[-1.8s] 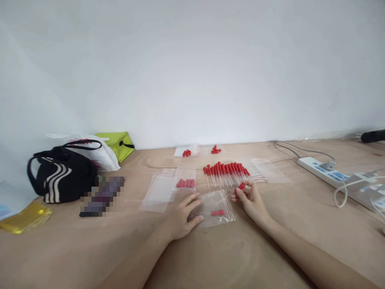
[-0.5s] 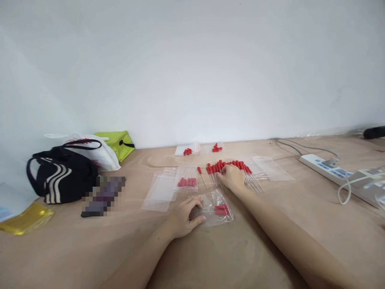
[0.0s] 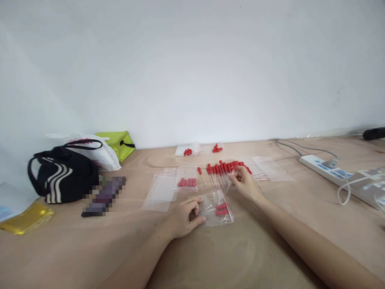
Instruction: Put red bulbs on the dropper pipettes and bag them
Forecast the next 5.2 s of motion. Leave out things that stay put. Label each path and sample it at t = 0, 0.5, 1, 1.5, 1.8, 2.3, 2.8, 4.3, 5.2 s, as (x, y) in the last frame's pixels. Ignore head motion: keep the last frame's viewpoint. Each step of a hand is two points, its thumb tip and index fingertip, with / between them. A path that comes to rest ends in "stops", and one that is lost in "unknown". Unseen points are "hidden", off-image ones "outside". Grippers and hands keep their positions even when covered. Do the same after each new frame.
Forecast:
dropper pipette with red bulb: (232, 181) (225, 197) (217, 204) (214, 204) (214, 204) hidden hidden hidden hidden
dropper pipette with red bulb: hidden hidden hidden hidden hidden (211, 175) (237, 182) (217, 202) hidden
left hand: (203, 219)/(197, 217) (203, 219)/(204, 202) (203, 219)/(206, 201) (203, 220)/(205, 203) stops
right hand: (229, 174)/(231, 170) (232, 189)/(229, 190) (224, 202)/(220, 206) (224, 204)/(224, 206) (228, 184)/(226, 185) (213, 175)/(213, 169) (234, 180)/(241, 162) (225, 199)/(224, 199) (204, 177)/(204, 174)

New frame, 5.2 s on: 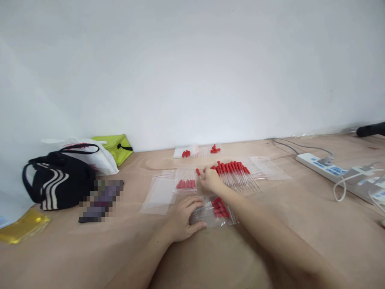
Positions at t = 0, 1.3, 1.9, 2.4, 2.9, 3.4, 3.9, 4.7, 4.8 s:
clear zip bag: (215, 211) (215, 206) (212, 207) (211, 209) (213, 208) (213, 210) (216, 212) (205, 210) (200, 210)
dropper pipette with red bulb: (200, 177) (243, 194) (227, 209) (218, 213) hidden hidden hidden hidden hidden
left hand: (206, 226)/(206, 206) (204, 222)/(207, 204) (206, 226)/(207, 204) (206, 226)/(207, 204) (205, 223)/(207, 205) (205, 223)/(207, 206) (206, 230)/(209, 206) (204, 204)/(203, 197) (202, 200)/(198, 196)
right hand: (203, 179)/(203, 175) (244, 190)/(248, 188) (230, 209)/(232, 207) (224, 215)/(225, 211) (227, 207)/(235, 210) (227, 213)/(231, 216) (223, 202)/(228, 203) (218, 215)/(214, 208) (220, 219)/(221, 214)

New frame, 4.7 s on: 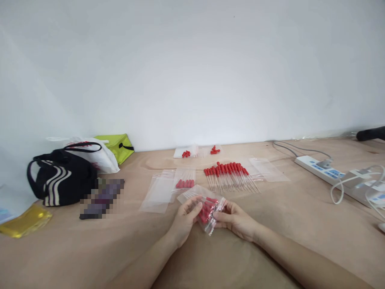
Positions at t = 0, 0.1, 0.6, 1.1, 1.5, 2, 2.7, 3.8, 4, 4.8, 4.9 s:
clear zip bag: (203, 209) (198, 208) (189, 179) stops
clear zip bag: hidden hidden hidden (161, 189) (159, 185) (204, 217) (204, 215) (212, 212) stops
dropper pipette with red bulb: hidden hidden hidden hidden hidden hidden hidden hidden (216, 171) (236, 191) (233, 194)
left hand: (203, 203)/(202, 197) (200, 200)/(197, 196) (192, 178)/(190, 168) (160, 187)/(151, 184) (148, 182)/(144, 186) (205, 207)/(203, 197) (210, 228)/(212, 204) (206, 223)/(209, 205) (207, 223)/(209, 204) (205, 221)/(208, 204) (202, 223)/(208, 204)
right hand: (216, 214)/(213, 208) (218, 218)/(219, 214) (228, 207)/(231, 207) (227, 207)/(229, 207) (227, 208)/(230, 207) (227, 207)/(229, 206) (228, 248)/(211, 220) unknown

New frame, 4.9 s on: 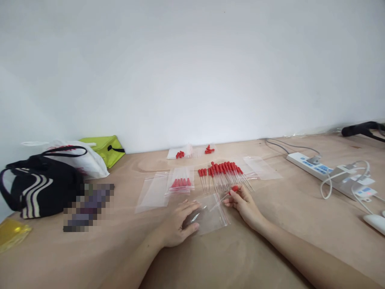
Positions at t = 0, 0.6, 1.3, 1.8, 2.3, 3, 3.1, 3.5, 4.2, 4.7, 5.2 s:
dropper pipette with red bulb: (227, 195) (209, 217) (209, 217) (209, 217) (209, 217) (209, 217) (209, 217) (209, 217) (209, 217) (209, 217) hidden
dropper pipette with red bulb: hidden hidden (208, 177) (220, 176) (230, 192) (207, 211) (207, 211) (207, 211) (207, 211) (207, 211) hidden
dropper pipette with red bulb: (206, 179) (206, 179) (206, 179) (206, 179) (206, 179) (206, 179) (206, 179) (205, 178) (237, 190) (233, 192) (212, 208)
left hand: (197, 227)/(203, 206) (199, 229)/(204, 210) (200, 230)/(205, 215) (199, 230)/(204, 216) (198, 227)/(193, 224) (198, 227)/(201, 211) (198, 227)/(202, 212) (198, 227)/(204, 221) (199, 226)/(206, 212) (198, 228)/(206, 211) (198, 227)/(204, 204)
right hand: (230, 190)/(233, 190) (219, 216)/(217, 217) (210, 177)/(208, 174) (219, 179)/(219, 165) (232, 189)/(236, 183) (223, 205)/(221, 209) (223, 195)/(219, 197) (204, 176)/(205, 172) (237, 187)/(241, 174) (236, 189)/(236, 185) (221, 207)/(220, 211)

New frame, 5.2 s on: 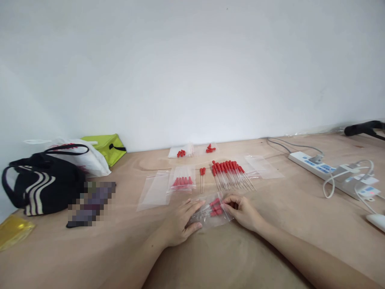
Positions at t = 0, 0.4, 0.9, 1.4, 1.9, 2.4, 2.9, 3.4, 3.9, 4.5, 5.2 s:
clear zip bag: (212, 211) (212, 211) (213, 213) (213, 211) (212, 210) (212, 209) (212, 209) (211, 210) (209, 209) (216, 214) (189, 178)
dropper pipette with red bulb: (204, 178) (204, 178) (204, 178) (213, 173) (236, 189) (236, 192) (232, 194) (220, 201) hidden hidden hidden
left hand: (200, 225)/(206, 202) (200, 226)/(206, 202) (200, 228)/(207, 217) (199, 226)/(206, 213) (198, 225)/(206, 212) (198, 224)/(207, 212) (199, 224)/(207, 212) (198, 224)/(206, 209) (198, 224)/(205, 204) (200, 229)/(208, 207) (156, 190)/(147, 187)
right hand: (222, 205)/(221, 209) (225, 200)/(222, 200) (207, 180)/(206, 175) (213, 175)/(215, 160) (235, 184)/(239, 176) (233, 188)/(237, 181) (233, 189)/(235, 186) (223, 200)/(225, 195) (221, 197)/(222, 204) (219, 201)/(225, 204) (196, 177)/(200, 178)

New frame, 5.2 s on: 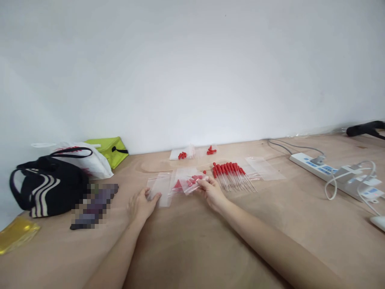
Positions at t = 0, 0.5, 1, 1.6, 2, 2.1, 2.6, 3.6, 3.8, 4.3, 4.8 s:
clear zip bag: (160, 189) (148, 178) (197, 223) (207, 218) (207, 217) (207, 217) (207, 217) (211, 215) (209, 215) (213, 213) (213, 214)
dropper pipette with red bulb: (204, 176) (204, 179) (206, 177) (237, 193) (233, 193) (231, 195) (220, 208) (218, 220) (217, 221) (214, 223) (214, 223)
left hand: (157, 192)/(149, 189) (141, 187)/(141, 188) (187, 215)/(190, 199) (204, 235)/(207, 212) (205, 235)/(208, 212) (205, 235)/(208, 211) (206, 236)/(210, 209) (202, 239)/(207, 215) (202, 237)/(207, 215) stops
right hand: (197, 179)/(201, 180) (200, 179)/(201, 180) (209, 184)/(208, 173) (237, 188)/(242, 179) (235, 188)/(239, 182) (234, 189)/(236, 184) (225, 207)/(225, 206) (231, 212)/(227, 222) (228, 219)/(224, 220) (225, 202)/(226, 204) (220, 173)/(222, 171)

